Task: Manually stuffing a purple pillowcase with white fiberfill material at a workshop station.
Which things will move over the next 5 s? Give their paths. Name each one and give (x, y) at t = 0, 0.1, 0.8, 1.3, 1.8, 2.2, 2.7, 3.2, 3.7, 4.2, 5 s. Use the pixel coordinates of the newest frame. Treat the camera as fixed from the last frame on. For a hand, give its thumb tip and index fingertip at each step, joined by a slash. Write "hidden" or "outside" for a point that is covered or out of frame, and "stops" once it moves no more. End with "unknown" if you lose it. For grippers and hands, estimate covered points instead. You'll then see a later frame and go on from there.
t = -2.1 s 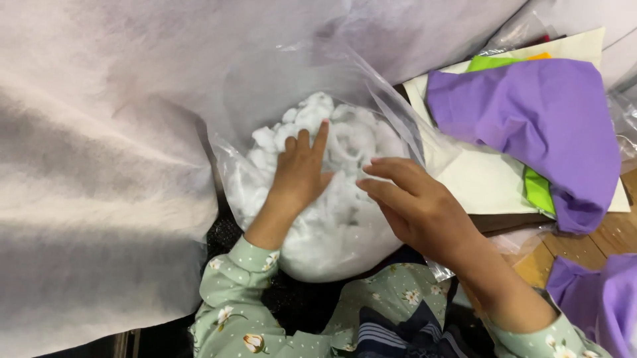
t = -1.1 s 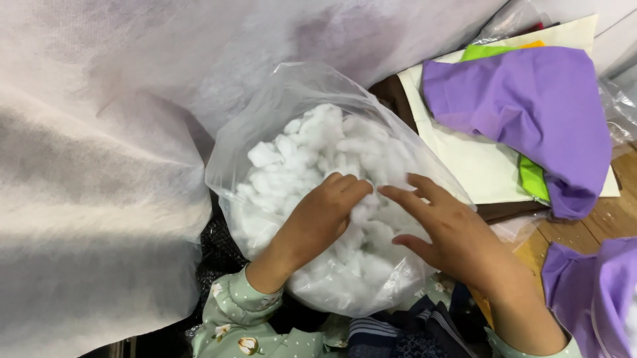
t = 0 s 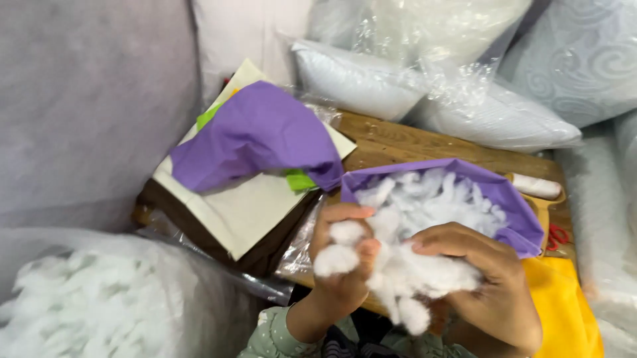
large handful of white fiberfill: (396, 266) (432, 238) (452, 193) (433, 195) (400, 185) (408, 188) (416, 163) (437, 204) (399, 178) (393, 166) (413, 195)
left hand: (373, 246)/(363, 214) (448, 246)/(436, 200) (458, 196)/(464, 177) (443, 194)/(439, 182) (411, 154)/(415, 160) (418, 179)/(426, 153) (440, 160)/(445, 149) (448, 197)/(459, 191) (410, 176)/(417, 159) (401, 152)/(404, 153) (430, 178)/(430, 170)
right hand: (437, 279)/(414, 251) (465, 245)/(448, 225) (486, 194)/(480, 187) (526, 198)/(520, 194) (478, 200)/(486, 199) (477, 216)/(471, 201) (438, 227)/(445, 182) (482, 199)/(471, 200) (522, 201)/(515, 201) (426, 214)/(426, 203) (482, 195)/(481, 194)

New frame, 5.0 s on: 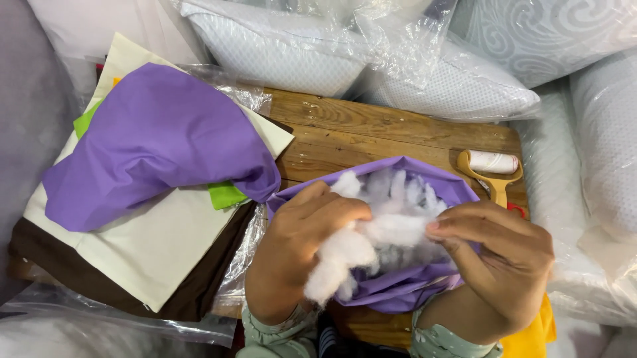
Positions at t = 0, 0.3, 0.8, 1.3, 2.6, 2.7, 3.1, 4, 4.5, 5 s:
large handful of white fiberfill: (350, 244) (284, 213) (371, 227) (369, 185) (392, 240) (391, 239) (349, 227) (384, 213) (393, 240) (396, 222)
left hand: (367, 232)/(368, 215) (316, 205)/(296, 189) (354, 238)/(392, 202) (356, 187)/(366, 183) (409, 262)/(427, 221) (411, 263)/(420, 223) (380, 245)/(385, 200) (418, 218)/(427, 152) (439, 250)/(455, 196) (408, 223)/(410, 220)
right hand: (436, 226)/(435, 226) (486, 194)/(491, 191) (418, 224)/(409, 202) (404, 244)/(408, 236) (461, 219)/(449, 224) (447, 233)/(446, 223) (488, 216)/(483, 217) (425, 243)/(446, 184) (427, 235)/(432, 199) (456, 230)/(446, 223)

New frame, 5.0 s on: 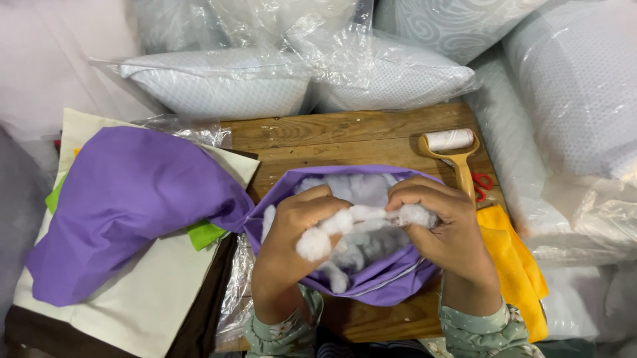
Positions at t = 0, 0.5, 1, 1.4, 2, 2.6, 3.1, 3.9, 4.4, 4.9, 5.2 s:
large handful of white fiberfill: (343, 224) (252, 220) (285, 223) (308, 202) (330, 218) (248, 227) (297, 197) (237, 229) (301, 224) hidden hidden
left hand: (351, 222)/(354, 219) (263, 208)/(274, 202) (306, 212)/(312, 203) (341, 191)/(332, 177) (358, 208)/(351, 196) (280, 200)/(274, 195) (290, 182)/(324, 140) (262, 206)/(247, 189) (270, 246)/(241, 213) (272, 226)/(261, 209) (230, 243)/(222, 228)
right hand: (402, 216)/(389, 213) (439, 204)/(422, 191) (380, 239)/(363, 231) (367, 234)/(365, 223) (368, 219)/(368, 206) (373, 196)/(373, 195) (363, 241)/(365, 198) (479, 203)/(456, 182) (371, 219)/(357, 211) (438, 207)/(440, 184) (473, 185)/(465, 178)

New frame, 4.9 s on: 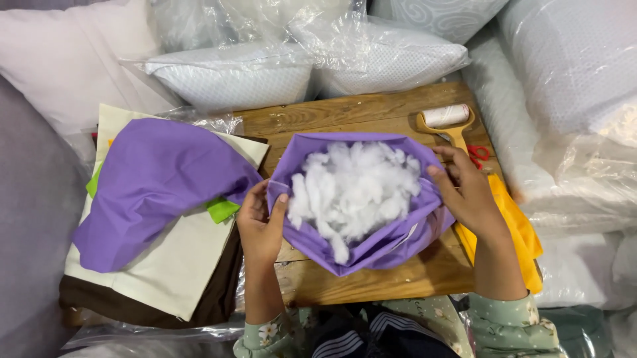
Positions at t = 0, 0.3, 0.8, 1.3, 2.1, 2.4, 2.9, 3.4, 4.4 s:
purple zippered pillowcase: (358, 203) (353, 187) (357, 202) (346, 206) (346, 206) (346, 206) (346, 206) (353, 218) (363, 211)
left hand: (282, 194)/(272, 181) (245, 202)/(238, 190) (267, 220)/(267, 196) (335, 216)/(342, 189) (321, 222)/(327, 199) (340, 237)/(341, 213) (328, 231)/(318, 210) (251, 232)/(277, 216) (253, 234)/(259, 217)
right hand: (431, 170)/(433, 151) (461, 145)/(453, 139) (440, 149)/(442, 135) (376, 223)/(352, 197) (365, 215)/(370, 213) (370, 214)/(363, 203) (390, 226)/(387, 206) (450, 194)/(431, 192) (454, 168)/(454, 156)

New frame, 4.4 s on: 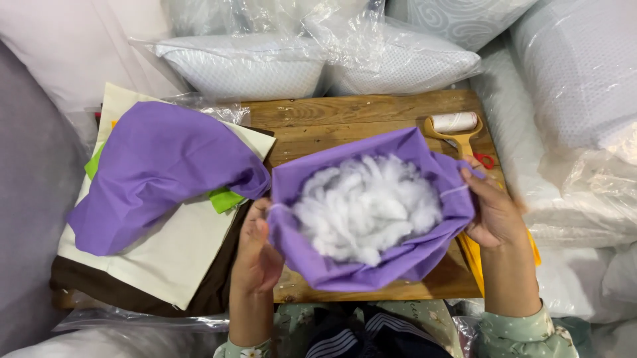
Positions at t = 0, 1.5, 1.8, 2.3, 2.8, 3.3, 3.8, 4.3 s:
purple zippered pillowcase: (370, 211) (367, 216) (355, 214) stops
small handful of white fiberfill: hidden hidden hidden hidden hidden outside outside (318, 226)
left hand: (262, 226)/(267, 209) (268, 233)/(274, 198) (270, 241)/(256, 211) outside outside outside outside (316, 244)/(310, 217)
right hand: (465, 174)/(465, 161) (453, 201)/(429, 170) (418, 222)/(413, 203) outside outside outside outside (340, 220)/(323, 210)

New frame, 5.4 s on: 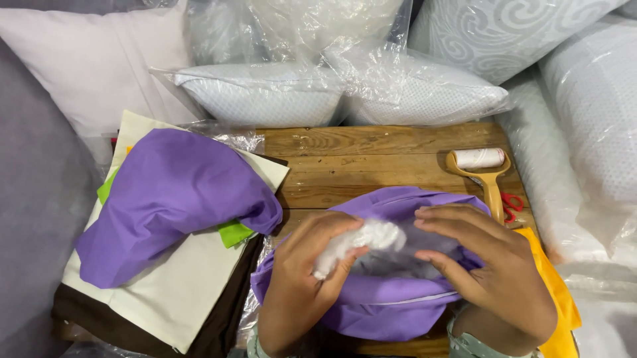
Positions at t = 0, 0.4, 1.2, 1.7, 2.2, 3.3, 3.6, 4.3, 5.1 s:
purple zippered pillowcase: (383, 265) (383, 265) (383, 265) (383, 265) (383, 265) (367, 263) (372, 260) (385, 245) (381, 209)
small handful of white fiberfill: (358, 244) (366, 253) (339, 251) (362, 246) (361, 245) (315, 232) (294, 251) (277, 245) (341, 222)
left hand: (364, 246)/(360, 225) (370, 252)/(375, 239) (363, 258)/(342, 235) (380, 256)/(372, 226) (349, 250)/(357, 240) (305, 243)/(325, 221) (295, 249)/(308, 235) (282, 221)/(293, 219) (360, 217)/(353, 197)
right hand: (417, 258)/(416, 229) (399, 253)/(392, 247) (392, 279)/(385, 260) (394, 251)/(390, 248) (395, 248)/(388, 241) (393, 346)/(375, 302) (428, 244)/(428, 223) (523, 192)/(528, 184) (375, 251)/(378, 214)

